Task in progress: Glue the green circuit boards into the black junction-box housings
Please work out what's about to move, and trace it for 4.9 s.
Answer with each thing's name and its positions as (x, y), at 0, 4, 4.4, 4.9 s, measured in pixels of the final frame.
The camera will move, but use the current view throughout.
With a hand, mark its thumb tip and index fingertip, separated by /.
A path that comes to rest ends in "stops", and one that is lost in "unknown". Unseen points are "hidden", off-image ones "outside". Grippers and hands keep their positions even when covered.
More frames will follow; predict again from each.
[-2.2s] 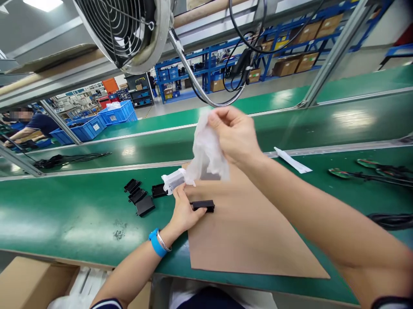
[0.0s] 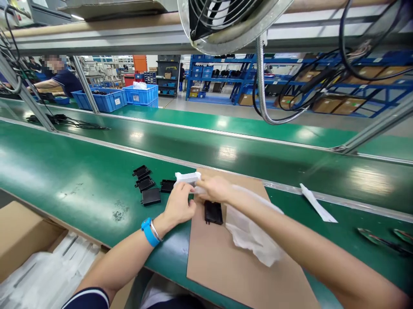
black plastic housing: (214, 212) (214, 212) (212, 219) (227, 199)
black plastic housing: hidden (202, 182) (202, 182) (212, 184)
black plastic housing: hidden (175, 217) (175, 217) (187, 213)

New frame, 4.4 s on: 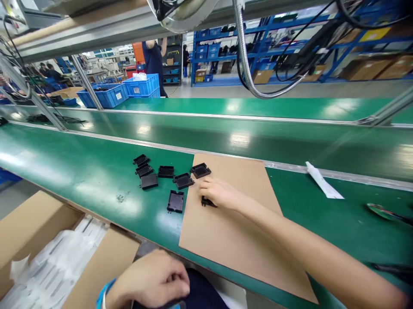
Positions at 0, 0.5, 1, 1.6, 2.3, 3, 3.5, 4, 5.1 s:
black plastic housing: (208, 200) (219, 184) (217, 194) (216, 210) (233, 226) (224, 181) stops
black plastic housing: (201, 171) (209, 170) (214, 175) (225, 183) (237, 196) (252, 189) stops
black plastic housing: (183, 181) (183, 181) (196, 179) (231, 168) (234, 178) (251, 171) stops
black plastic housing: (176, 202) (186, 195) (195, 165) (235, 153) (245, 160) stops
black plastic housing: (166, 172) (166, 172) (166, 172) (166, 172) (169, 153) (234, 148) (254, 128) stops
left hand: (232, 269)/(233, 269) (227, 201)/(225, 201) (235, 183)/(233, 180) (266, 176)/(266, 178) (211, 167)/(214, 165) (264, 162)/(265, 161) (192, 180)/(190, 160) (227, 165)/(233, 149) (258, 154)/(255, 145)
right hand: (250, 188)/(245, 193) (256, 174)/(255, 175) unknown

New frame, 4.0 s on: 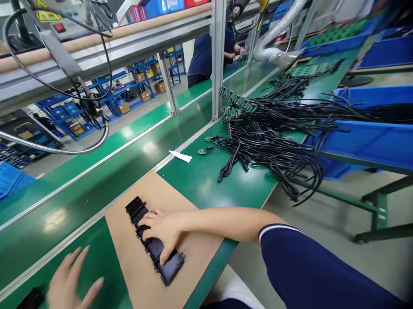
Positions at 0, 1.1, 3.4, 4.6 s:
left hand: (152, 255)/(146, 231) (171, 212)/(166, 201) unknown

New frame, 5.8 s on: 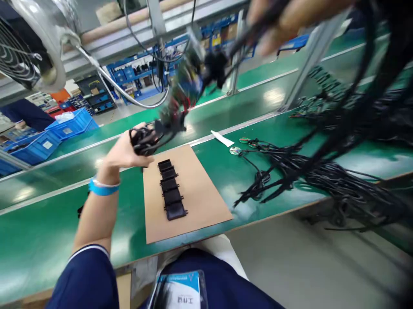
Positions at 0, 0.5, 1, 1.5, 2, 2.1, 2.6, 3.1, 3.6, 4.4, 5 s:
green circuit board with cables: hidden (175, 177) (189, 188) (183, 165) (182, 170) (182, 171) (180, 166) stops
green circuit board with cables: hidden (180, 190) (193, 192) (193, 192) (193, 192) (193, 192) (194, 193) (186, 180) (184, 174) stops
green circuit board with cables: (183, 86) (185, 203) (198, 203) (198, 203) (198, 203) (198, 203) (198, 203) (198, 203) (201, 186) (185, 182) (185, 184)
green circuit board with cables: hidden (192, 217) (207, 223) (207, 223) (207, 223) (207, 223) (207, 223) (207, 223) (207, 223) (207, 223) (203, 220)
green circuit board with cables: hidden (195, 226) (204, 225) stops
left hand: (202, 157)/(201, 136) (183, 210)/(184, 194) (199, 191)/(198, 194) (191, 168)/(189, 174) (192, 173)/(190, 179) (192, 174)/(190, 180) (206, 193)/(206, 196) (201, 177)/(199, 179) unknown

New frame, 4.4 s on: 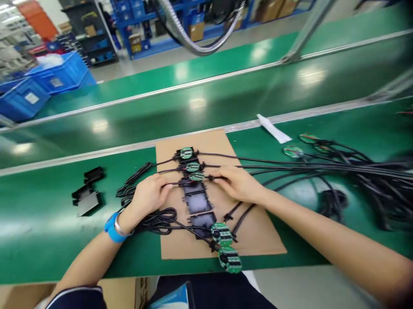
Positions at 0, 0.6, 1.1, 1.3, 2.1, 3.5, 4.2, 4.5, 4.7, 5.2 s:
green circuit board with cables: (221, 233) (222, 237) (227, 240) (222, 224) (204, 205) (206, 194) stops
green circuit board with cables: (230, 259) (230, 259) (230, 259) (230, 259) (230, 259) (197, 233) (208, 226) stops
white glue tube: (274, 130) (274, 130) (274, 130) (274, 130) (274, 130) (274, 130) (274, 130) (251, 140) (232, 149) (198, 188)
left hand: (215, 180)/(215, 181) (228, 219)/(228, 209) (224, 242)/(217, 245) (229, 239)/(218, 222) (204, 205)/(207, 202) (194, 224)/(199, 219) (208, 214)/(215, 207) (243, 200)/(249, 191) (263, 180)/(262, 179) (247, 181)/(247, 196)
right hand: (257, 175)/(251, 174) (263, 226)/(262, 217) (265, 237)/(268, 234) (260, 222)/(263, 216) (268, 193)/(265, 196) (259, 221)/(263, 222) (303, 136)/(305, 140) unknown

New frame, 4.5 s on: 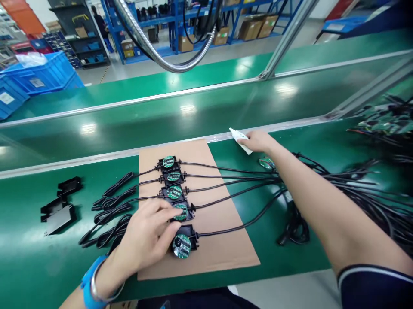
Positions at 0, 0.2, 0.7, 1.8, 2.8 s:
white glue tube: (230, 159) (205, 167) (171, 206) (174, 145) (171, 148)
left hand: (220, 216)/(227, 206) (239, 196)/(241, 193) (223, 197)/(225, 211) (211, 194)/(214, 185) (221, 190)/(220, 174)

